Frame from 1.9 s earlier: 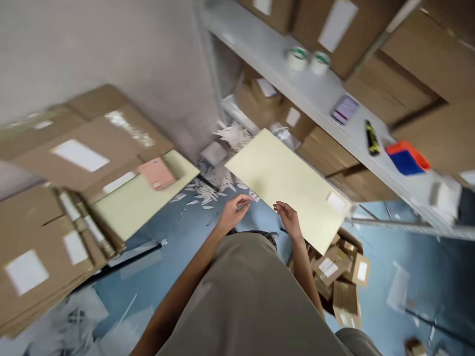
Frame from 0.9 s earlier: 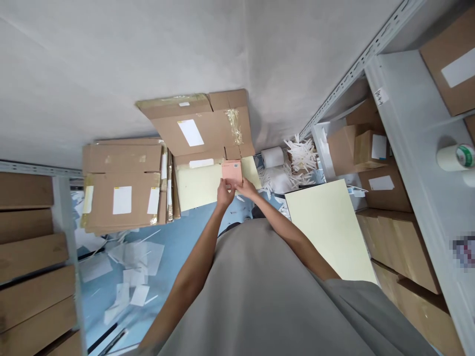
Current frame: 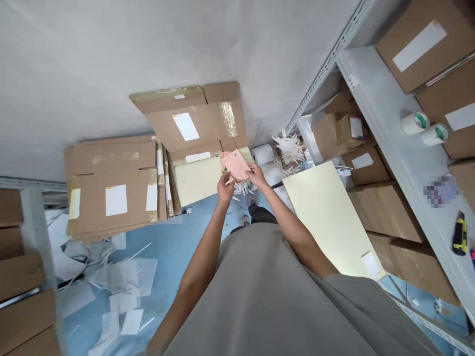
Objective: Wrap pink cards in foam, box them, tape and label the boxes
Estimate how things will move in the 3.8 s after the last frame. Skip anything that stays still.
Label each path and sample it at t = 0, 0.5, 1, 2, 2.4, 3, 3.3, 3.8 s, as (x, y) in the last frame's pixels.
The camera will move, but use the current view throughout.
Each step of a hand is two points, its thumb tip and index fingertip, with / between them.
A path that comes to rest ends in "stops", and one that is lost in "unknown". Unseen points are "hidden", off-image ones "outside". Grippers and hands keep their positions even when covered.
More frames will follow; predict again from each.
pink card pack: (237, 165) (287, 198) (325, 221) (357, 212) (358, 214) (354, 211) (363, 210) (368, 212)
left hand: (236, 178)/(230, 171) (270, 190)/(277, 194) (317, 222)/(316, 209) (356, 211)/(345, 205) (360, 215)/(349, 212) (355, 207)/(345, 198) (361, 209)/(351, 204) (366, 208)/(353, 203)
right hand: (246, 171)/(244, 166) (294, 212)/(294, 207) (342, 232)/(334, 224) (372, 222)/(357, 214) (371, 223)/(359, 215) (372, 222)/(358, 214) (375, 221)/(364, 215) (381, 223)/(372, 217)

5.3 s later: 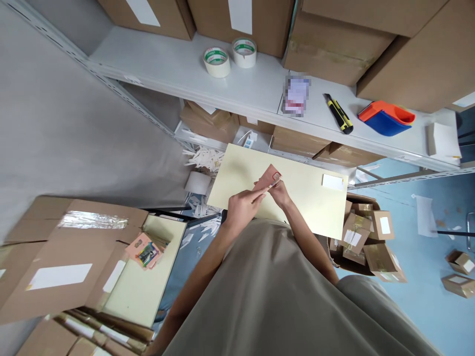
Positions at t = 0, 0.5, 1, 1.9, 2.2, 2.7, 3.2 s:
pink card pack: (268, 180) (235, 178) (228, 186) (239, 164) stops
left hand: (263, 195)/(267, 189) (239, 181)/(243, 180) (236, 190)/(238, 186) (234, 171)/(235, 164) (216, 177)/(217, 172) (205, 188)/(206, 187) (221, 194)/(221, 193)
right hand: (259, 185)/(260, 182) (235, 193)/(234, 195) (234, 200)/(232, 202) (245, 167)/(245, 169) (241, 166)/(242, 170) (209, 176)/(211, 178) (228, 185)/(228, 184)

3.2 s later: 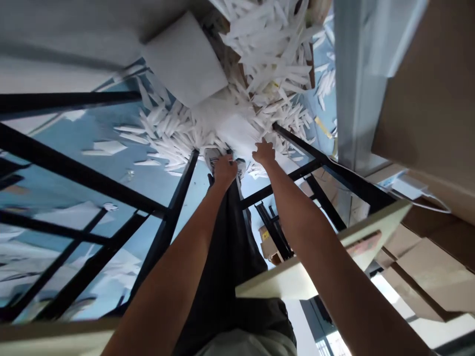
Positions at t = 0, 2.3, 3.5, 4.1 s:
white foam sheet: (236, 129) outside (337, 309) (298, 250)

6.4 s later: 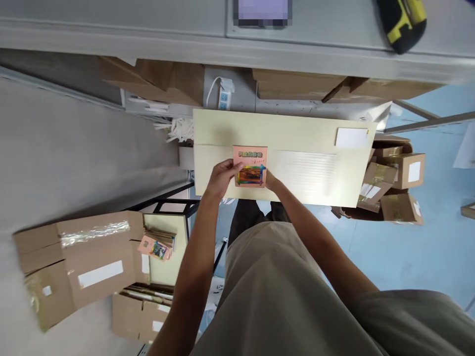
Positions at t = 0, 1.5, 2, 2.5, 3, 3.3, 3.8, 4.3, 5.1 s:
pink card pack: (250, 166) (302, 173) (303, 169) (303, 171) (302, 165) (299, 170) (284, 170) stops
white foam sheet: (273, 173) (244, 170) (238, 169) (240, 169) (240, 165) (239, 162) (234, 163) (238, 166) (233, 168)
yellow and black utility knife: (402, 18) (402, 18) (402, 18) (402, 18) (402, 18) (402, 18) (402, 18) (402, 18) outside
left hand: (245, 163)/(244, 164) (294, 173)/(292, 170) (293, 175)/(292, 170) (298, 176)/(298, 174) (306, 179)/(300, 172) (301, 179)/(299, 176) (283, 187)/(287, 194) (290, 190)/(292, 195) (353, 37)/(360, 27)
right hand: (247, 165)/(246, 173) (306, 185)/(304, 188) (296, 180)/(294, 182) (308, 161)/(309, 165) (306, 168)/(299, 161) (304, 168)/(297, 167) (291, 150)/(293, 153) (295, 151)/(291, 150) outside

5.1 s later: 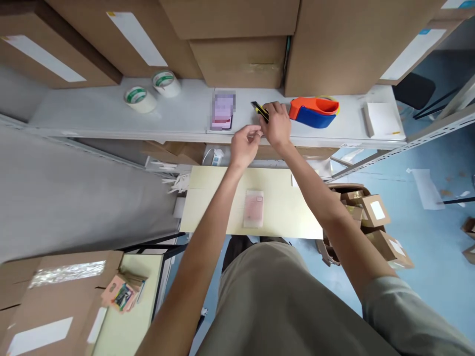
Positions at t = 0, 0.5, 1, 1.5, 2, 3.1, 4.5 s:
yellow and black utility knife: (263, 113) (269, 155) (260, 218) (250, 202) (249, 204) (267, 171) (266, 117)
left hand: (257, 132)/(260, 129) (242, 198)/(243, 189) (243, 209)/(245, 196) (240, 207)/(245, 195) (240, 206)/(244, 194) (247, 193)/(249, 179) (242, 210)/(239, 205)
right hand: (259, 114)/(260, 110) (266, 161)/(267, 152) (254, 218)/(258, 212) (246, 206)/(249, 198) (246, 208)/(246, 199) (266, 179)/(266, 171) (251, 207)/(252, 205)

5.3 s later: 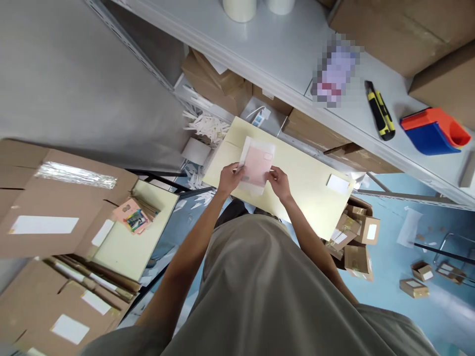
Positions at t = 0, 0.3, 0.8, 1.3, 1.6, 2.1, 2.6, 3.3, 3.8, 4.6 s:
pink card pack: (257, 164) (243, 152) (245, 148) (245, 148) (245, 148) (245, 148) (245, 148) (245, 148) (245, 148) hidden
brown folding cardboard box: (59, 316) (59, 316) (59, 316) (59, 316) (59, 316) (59, 316) (59, 334) outside outside (256, 211)
left hand: (245, 167)/(244, 170) (232, 154)/(233, 156) (222, 176)/(225, 171) (162, 230)/(169, 230) (123, 286)/(133, 280) (115, 313)/(94, 319) (97, 325)/(100, 319) outside outside (194, 242)/(196, 222)
right hand: (264, 172)/(265, 168) (251, 159)/(251, 155) (244, 168)/(244, 168) (190, 197)/(196, 196) (130, 225)/(144, 218) (78, 309)/(98, 293) (112, 311)/(114, 307) outside outside (298, 242)/(298, 229)

